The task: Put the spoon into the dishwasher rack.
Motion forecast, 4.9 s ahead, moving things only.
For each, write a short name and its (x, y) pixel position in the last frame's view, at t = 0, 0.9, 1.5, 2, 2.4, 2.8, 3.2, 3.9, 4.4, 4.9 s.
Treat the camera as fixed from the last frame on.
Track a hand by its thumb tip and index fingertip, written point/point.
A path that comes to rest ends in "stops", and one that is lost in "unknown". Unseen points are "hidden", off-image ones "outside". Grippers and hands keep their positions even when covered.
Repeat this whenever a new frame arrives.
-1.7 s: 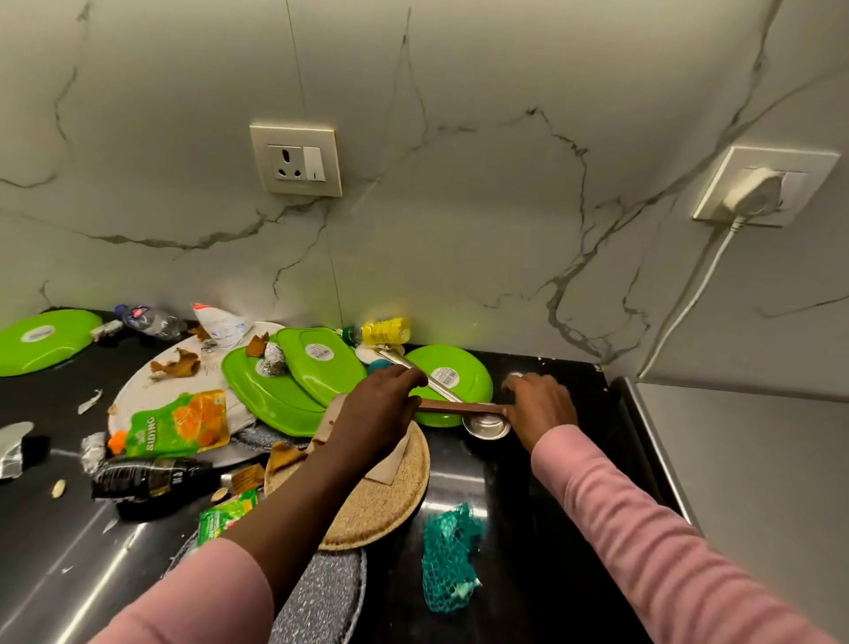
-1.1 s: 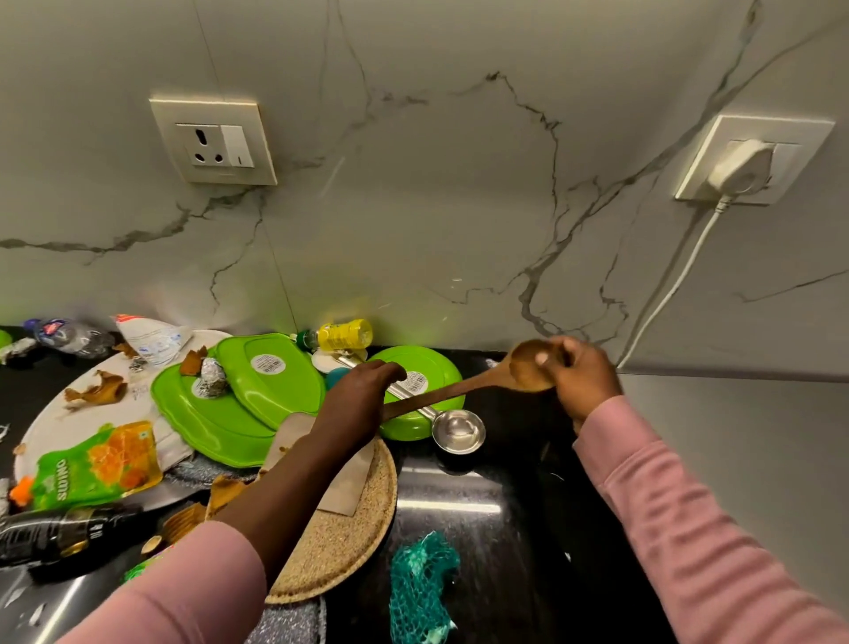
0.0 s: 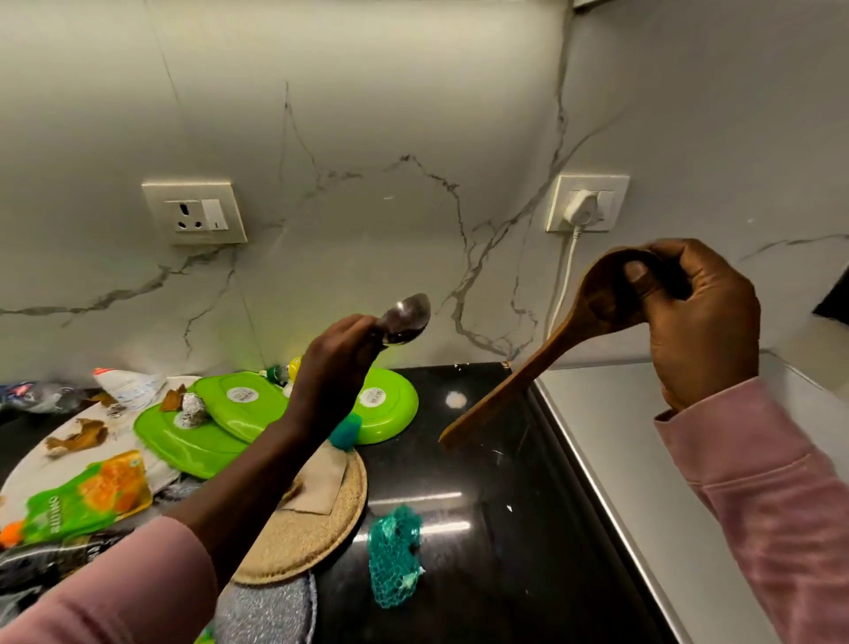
wooden spoon: (557, 345) hidden hidden hidden hidden outside outside outside hidden hidden
steel ladle: (378, 332) hidden hidden hidden hidden outside outside outside outside outside

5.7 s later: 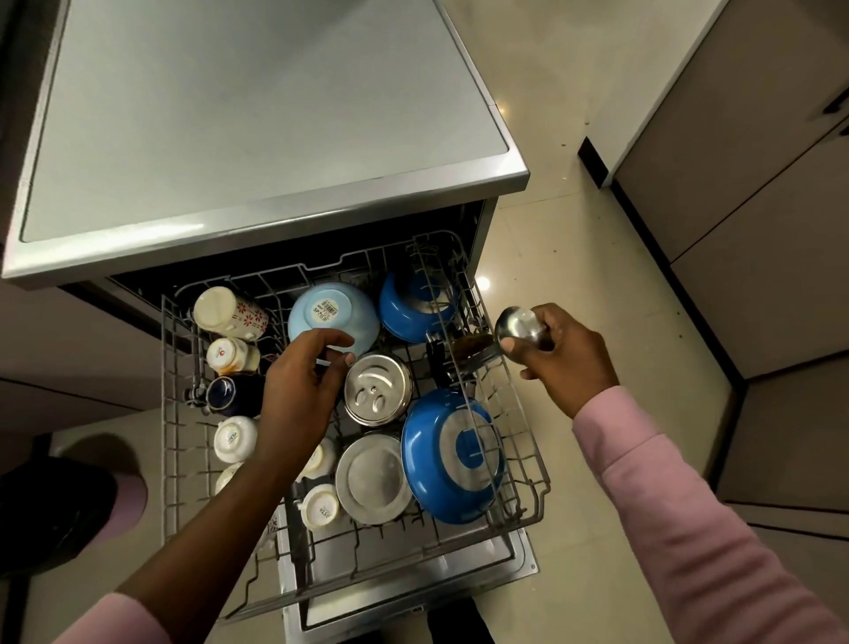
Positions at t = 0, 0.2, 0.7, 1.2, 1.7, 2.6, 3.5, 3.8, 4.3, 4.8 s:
steel ladle: (501, 343) (504, 341) (476, 344) (474, 366) stops
loaded wire dishwasher rack: (348, 418) (348, 418) (348, 418) (348, 418) (348, 418) (356, 407) (341, 368) (333, 337) (320, 280) (313, 234)
left hand: (348, 356)/(349, 340) (352, 365)/(352, 348) (364, 374)/(363, 357) (362, 386)/(360, 371) (328, 490)/(331, 477) (303, 614)/(308, 597) (296, 517)/(286, 515) (285, 454)/(276, 455) (272, 365)/(268, 368) (253, 299)/(252, 297)
right hand: (507, 340)/(519, 328) (502, 334)/(525, 334) (471, 357)/(478, 344) (474, 381)/(480, 362) (441, 501)/(434, 470) (434, 568)/(422, 552) (416, 475)/(405, 471) (403, 416)/(393, 422) (383, 345)/(373, 336) (365, 287)/(360, 276)

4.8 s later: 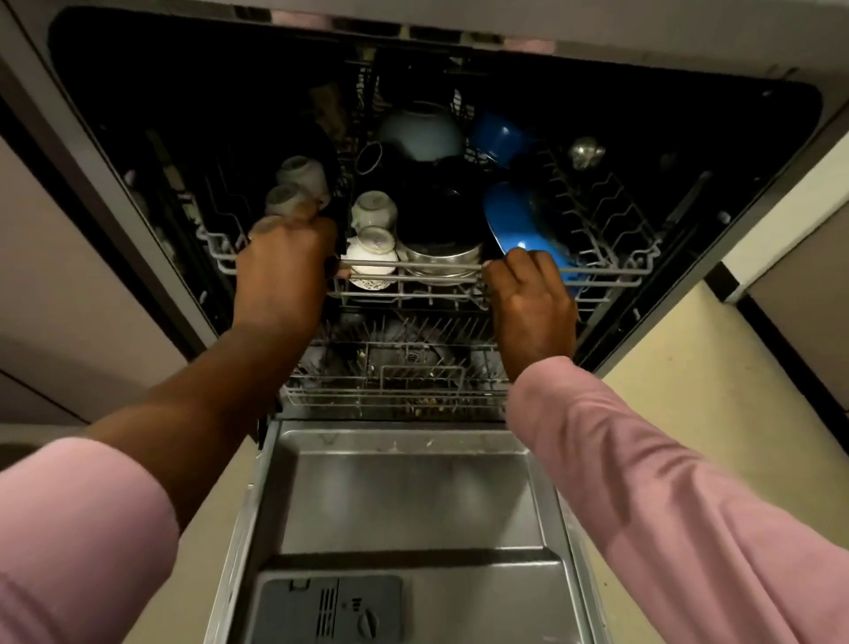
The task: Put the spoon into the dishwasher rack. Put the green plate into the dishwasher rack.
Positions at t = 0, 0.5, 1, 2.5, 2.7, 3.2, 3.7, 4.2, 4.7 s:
loaded wire dishwasher rack: (424, 206) (435, 253) stops
wire dishwasher rack with tines: (405, 361) (405, 361) (419, 387) outside outside hidden hidden hidden hidden
left hand: (312, 257)/(312, 253) (374, 374)/(383, 344) (395, 401)/(404, 379) outside outside unknown
right hand: (497, 291)/(496, 269) (466, 391)/(454, 371) (454, 405)/(440, 380) outside outside unknown

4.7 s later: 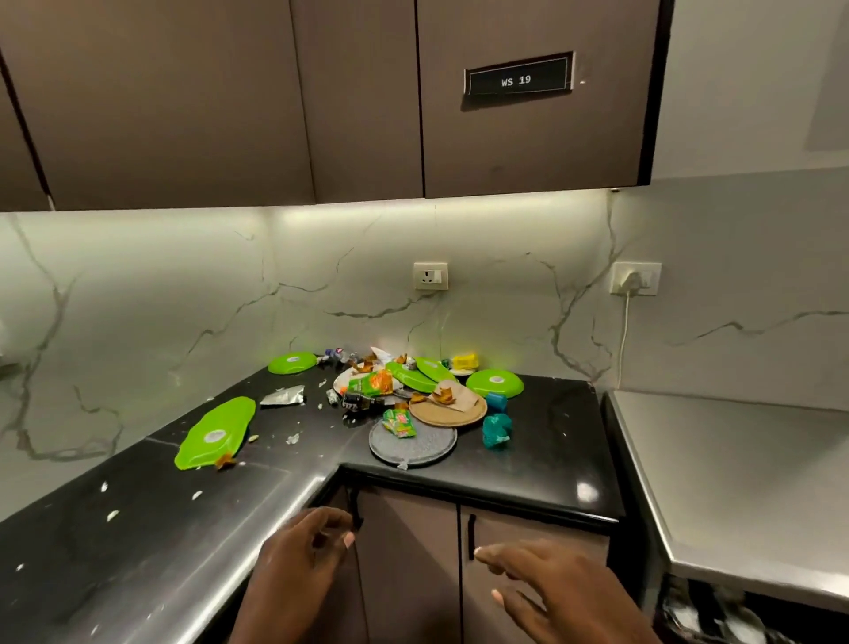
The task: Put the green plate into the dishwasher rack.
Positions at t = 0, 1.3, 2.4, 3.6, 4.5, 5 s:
green leaf-shaped plate: (436, 370) (423, 350) (447, 333) (360, 377) hidden hidden
green leaf-shaped plate: (410, 378) (410, 378) (410, 378) (419, 327) (337, 392) (207, 430)
left hand: (351, 548)/(358, 534) (358, 376)/(361, 370) (376, 343)/(378, 351) (332, 354)/(333, 363) (310, 374)/(318, 376) (169, 420)/(183, 419)
right hand: (508, 603)/(465, 524) (422, 361)/(426, 354) (459, 329)/(452, 326) (434, 335)/(431, 328) (360, 373)/(357, 379) (262, 422)/(239, 404)

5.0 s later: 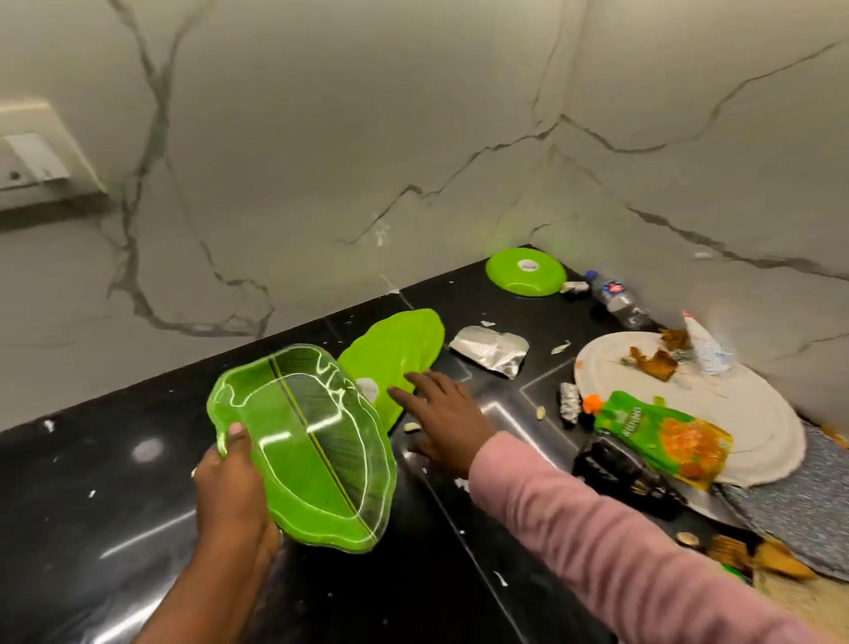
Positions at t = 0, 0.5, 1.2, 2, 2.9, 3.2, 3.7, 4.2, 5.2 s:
green leaf-shaped plate: (308, 445) (249, 450) (337, 437) hidden hidden hidden hidden hidden hidden
green leaf-shaped plate: (381, 372) (365, 386) (537, 307) (434, 480) (369, 456) (388, 441) (364, 377) (430, 490) hidden
green leaf-shaped plate: (414, 335) (414, 335) (414, 335) (414, 335) (492, 336) (478, 317) (433, 475) outside hidden
left hand: (241, 419)/(263, 426) (176, 428)/(198, 428) (274, 407)/(294, 403) (392, 426)/(402, 427) (324, 424)/(337, 418) (325, 395)/(353, 402) (348, 397)/(396, 412) (457, 547)/(473, 554) unknown
right hand: (415, 438)/(392, 383) (384, 401)/(372, 388) (550, 295)/(557, 270) (470, 381)/(463, 400) (486, 346)/(477, 322) (511, 307)/(512, 305) (475, 455)/(471, 428) (587, 640)/(582, 625) unknown

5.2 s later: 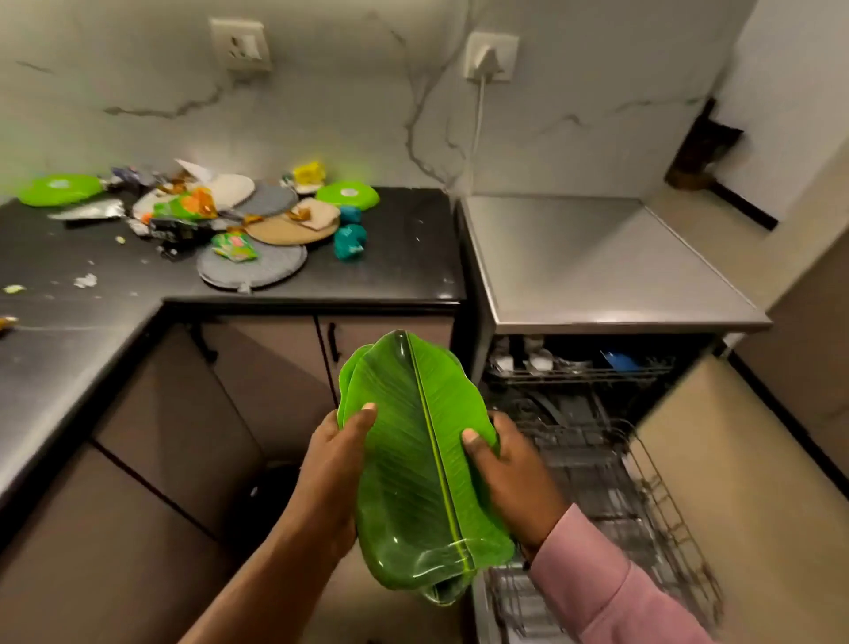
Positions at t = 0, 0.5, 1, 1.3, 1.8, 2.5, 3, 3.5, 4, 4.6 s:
green leaf-shaped plate: hidden hidden hidden hidden hidden hidden (615, 507) (614, 459) (601, 461) (601, 470)
green leaf-shaped plate: (350, 372) (545, 479) (578, 501) (580, 531) (572, 508) (570, 520) (564, 515) (556, 512) (550, 514) (544, 512)
green leaf-shaped plate: (422, 462) (651, 588) (657, 533) (667, 480) (623, 472) stops
left hand: (375, 403)/(385, 405) (549, 506)/(570, 515) (586, 503)/(577, 517) (558, 506)/(562, 510) (551, 484)/(556, 486) (548, 494)/(552, 494) (541, 495)/(544, 492) (539, 494)/(542, 496) (528, 495)/(533, 492) (524, 496)/(522, 489)
right hand: (462, 432)/(460, 427) (658, 556)/(644, 539) (666, 519)/(666, 514) (684, 483)/(682, 473) (634, 457)/(632, 455) (603, 511)/(587, 508) (616, 501)/(614, 503) (627, 455)/(622, 453) (589, 478)/(592, 470) (568, 504)/(563, 505)

